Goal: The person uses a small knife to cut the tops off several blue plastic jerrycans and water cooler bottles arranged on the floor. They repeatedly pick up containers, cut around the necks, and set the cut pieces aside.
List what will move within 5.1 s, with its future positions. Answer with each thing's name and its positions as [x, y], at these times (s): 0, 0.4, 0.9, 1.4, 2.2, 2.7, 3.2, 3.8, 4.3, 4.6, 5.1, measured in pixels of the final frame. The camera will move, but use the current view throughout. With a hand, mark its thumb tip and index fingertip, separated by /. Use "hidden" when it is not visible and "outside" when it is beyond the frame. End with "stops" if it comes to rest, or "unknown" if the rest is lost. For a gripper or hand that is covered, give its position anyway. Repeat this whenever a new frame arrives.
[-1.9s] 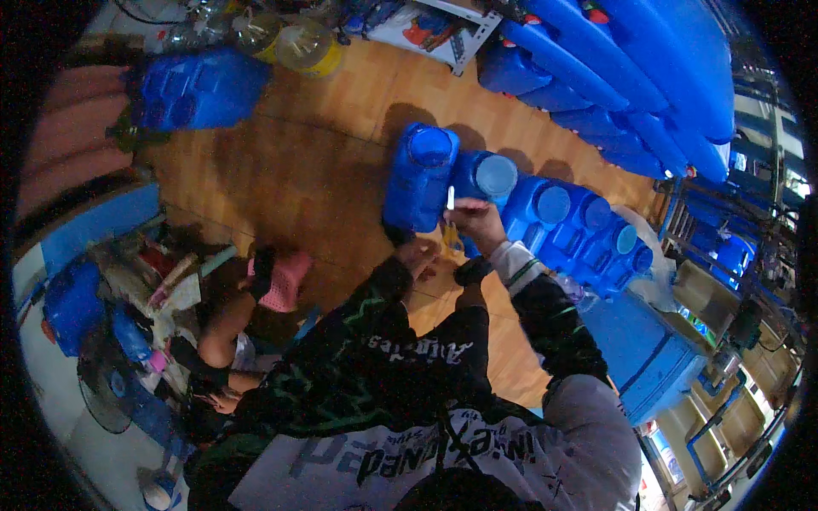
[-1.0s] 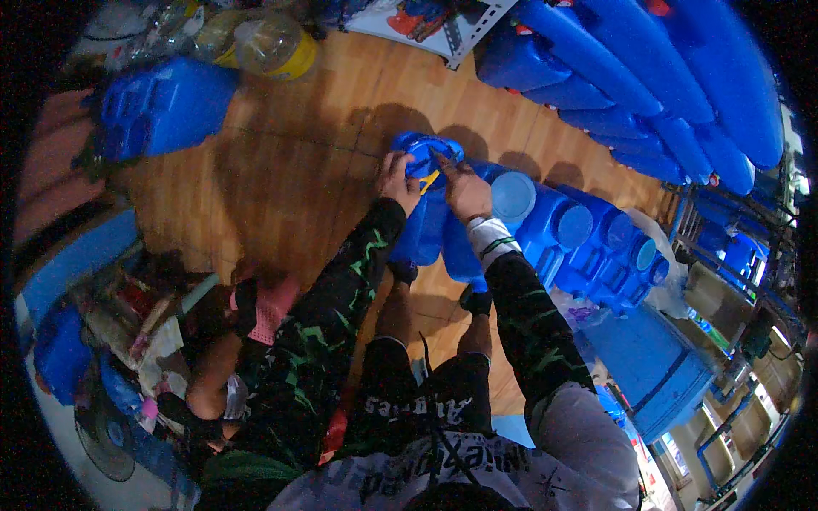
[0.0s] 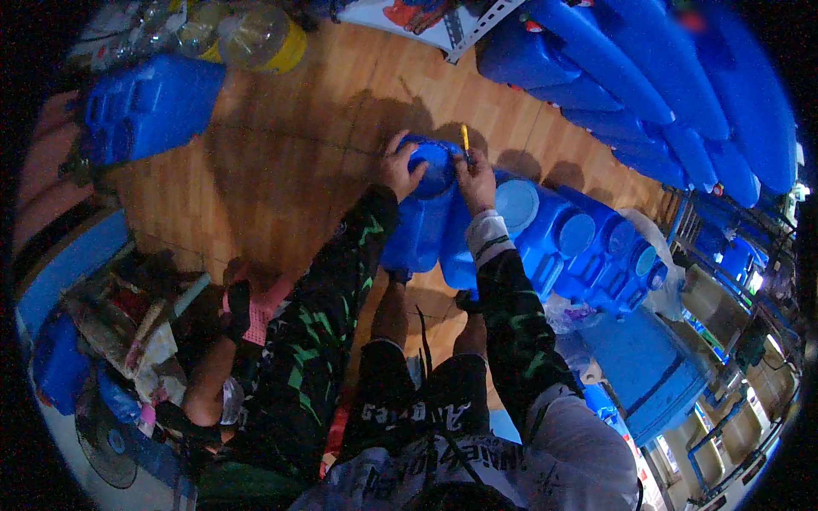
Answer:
small yellow-handled knife: [467, 143] [461, 169] [465, 149] [450, 130] [455, 138] [490, 181] [408, 328] [412, 267] [405, 268] [406, 269] [413, 254]
left hand: [430, 168]/[422, 138] [424, 142]/[429, 137] [429, 141]/[431, 138] [422, 133]/[418, 126] [382, 175]/[373, 163] [441, 234]/[430, 216] [399, 309]/[393, 300] [388, 269]/[389, 257] [391, 261]/[387, 260] [383, 260]/[382, 262] [388, 262]/[386, 257]
right hand: [459, 154]/[464, 150] [469, 169]/[476, 147] [457, 159]/[465, 142] [444, 145]/[447, 138] [442, 139]/[446, 138] [475, 177]/[488, 171] [401, 321]/[401, 320] [410, 275]/[415, 259] [406, 273]/[411, 266] [401, 278]/[409, 269] [395, 266]/[416, 254]

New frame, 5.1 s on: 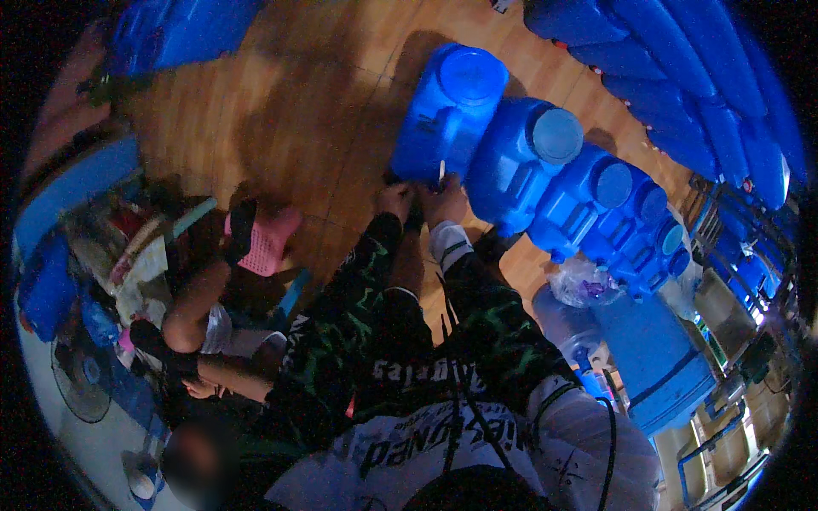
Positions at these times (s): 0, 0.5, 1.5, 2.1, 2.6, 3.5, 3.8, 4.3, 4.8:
small yellow-handled knife: [441, 176] [430, 209] [435, 181] [454, 183] [429, 204] hidden hidden [534, 315] [518, 355]
left hand: [410, 188]/[409, 184] [417, 184]/[414, 181] [425, 184]/[425, 183] [417, 177]/[411, 178] [419, 177]/[411, 176] [395, 200]/[388, 194] [409, 209]/[402, 207] [594, 281]/[592, 274] [590, 279]/[586, 274]
right hand: [420, 186]/[444, 178] [435, 184]/[431, 179] [434, 192]/[438, 190] [443, 185]/[445, 184] [426, 187]/[426, 184] [398, 219]/[398, 216] [432, 236]/[424, 230] [555, 301]/[545, 293] [522, 351]/[513, 344]

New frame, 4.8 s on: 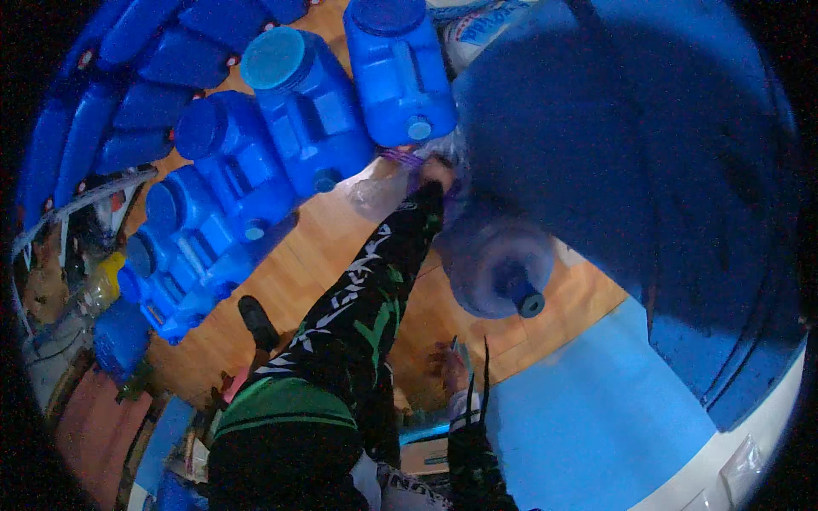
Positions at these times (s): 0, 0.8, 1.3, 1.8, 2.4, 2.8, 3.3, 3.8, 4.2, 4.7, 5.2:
small yellow-handled knife: [452, 351] [442, 350] hidden hidden hidden hidden hidden hidden [392, 468] hidden hidden
left hand: [457, 170]/[449, 170] [416, 196]/[405, 197] [258, 473]/[256, 470] [247, 497]/[248, 495] [233, 500]/[235, 497] [221, 500]/[223, 495] [214, 501]/[215, 495] [240, 508]/[242, 500] [267, 500]/[270, 491] [307, 459]/[317, 450] outside/[290, 493]
right hand: [446, 346]/[436, 344] [427, 346]/[421, 354] [388, 379]/[394, 375] [410, 500]/[414, 488] [419, 493]/[420, 482] [450, 500]/[447, 489] [463, 489]/[459, 485] [428, 484]/[430, 480] [390, 489]/[408, 482] [357, 464]/[366, 455] [367, 497]/[363, 460]

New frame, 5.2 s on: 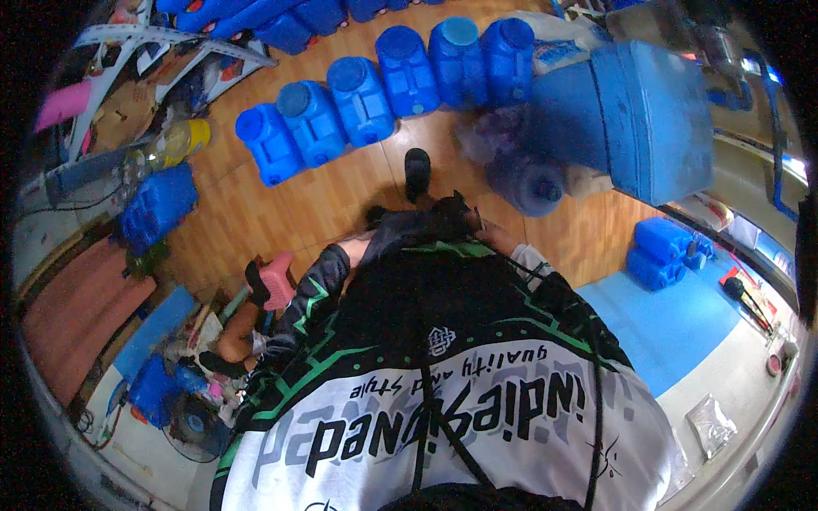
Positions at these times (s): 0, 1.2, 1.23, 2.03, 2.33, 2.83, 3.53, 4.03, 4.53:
small yellow-handled knife: hidden [448, 339] [445, 336] [392, 260] [400, 249] [377, 267] [430, 274] [453, 281] [454, 283]
left hand: [400, 243]/[404, 234] [381, 291]/[388, 255] [380, 290]/[388, 254] [373, 287]/[390, 254] [383, 289]/[386, 284] [359, 283]/[360, 273] [385, 294]/[386, 285] [399, 307]/[402, 297] [384, 300]/[394, 296]
right hand: [465, 230]/[458, 220] [423, 311]/[433, 281] [413, 306]/[426, 276] [386, 286]/[397, 277] [390, 270]/[392, 268] [367, 276]/[367, 267] [403, 278]/[405, 278] [443, 299]/[451, 302] [440, 293]/[440, 293]

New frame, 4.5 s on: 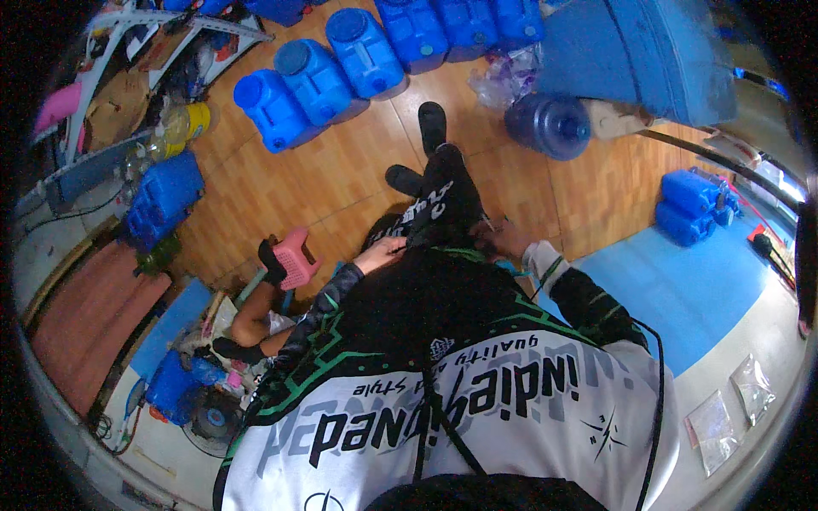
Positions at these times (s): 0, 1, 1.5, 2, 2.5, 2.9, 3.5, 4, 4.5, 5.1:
small yellow-handled knife: [489, 226] [500, 245] [505, 254] [488, 239] [469, 223] [452, 210] [447, 197] [385, 93] hidden hidden
left hand: [409, 252]/[420, 248] [403, 248]/[409, 250] [395, 250]/[404, 248] [396, 249]/[400, 251] [388, 260]/[392, 247] [396, 254]/[403, 242] [375, 300]/[382, 292] [302, 266]/[306, 256] [222, 249]/[224, 244] [159, 211]/[153, 214]
right hand: [474, 238]/[473, 240] [450, 252]/[440, 240] [503, 268]/[502, 263] [506, 311]/[501, 304] [552, 244]/[563, 240] [439, 220]/[446, 215] [423, 226]/[426, 219] [370, 100]/[377, 106] [231, 147]/[239, 141] [158, 191]/[158, 190]

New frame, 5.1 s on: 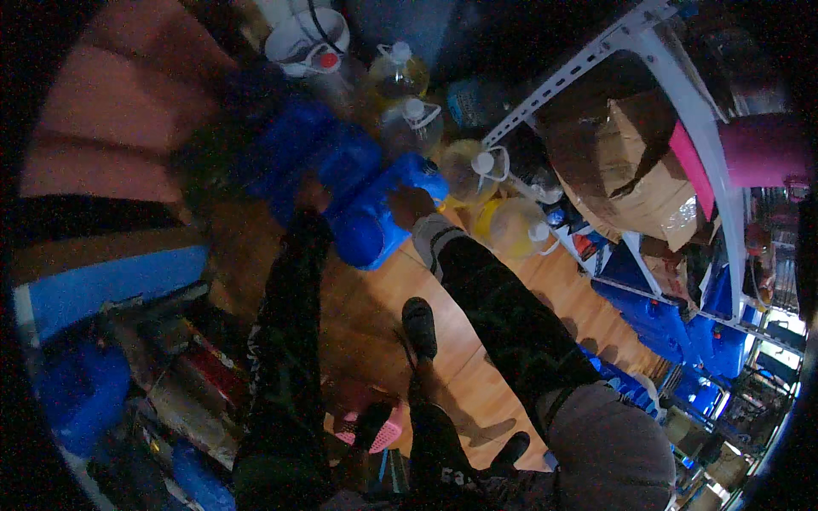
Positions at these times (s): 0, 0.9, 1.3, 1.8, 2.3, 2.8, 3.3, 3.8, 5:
bright blue jerrycan with blue cap: [556, 374] [556, 374] [556, 374] [556, 374] [556, 374] [556, 374] [556, 374] [556, 374] [616, 398]
blue jerrycan with grey-blue cap: [581, 396] [581, 396] [581, 396] [581, 396] [581, 396] [562, 408] [557, 444] [565, 441] [565, 441]
light blue jerrycan with matching cap: [599, 405] [599, 405] [599, 405] [599, 405] [601, 404] [567, 449] [570, 457] [594, 460] [594, 460]
blue jerrycan with dark blue cap: [387, 208] [497, 365] [532, 353] [544, 363] stops
blue jerrycan with dark blue cap: [325, 175] [432, 296] [506, 334] [523, 344] stops
left hand: [328, 186]/[313, 165] [419, 303]/[421, 300] [481, 342]/[476, 339] [475, 381]/[479, 377] [557, 408]/[552, 395] [539, 420]/[540, 409] [547, 461]/[545, 447] [548, 407]/[550, 406] [561, 391]/[562, 379]
right hand: [395, 207]/[391, 196] [499, 384]/[501, 381] [517, 368]/[523, 361] [553, 419]/[551, 419] [595, 414]/[597, 409] [548, 464]/[553, 461] [555, 469]/[560, 468] [565, 449]/[568, 445] [603, 408]/[609, 404]

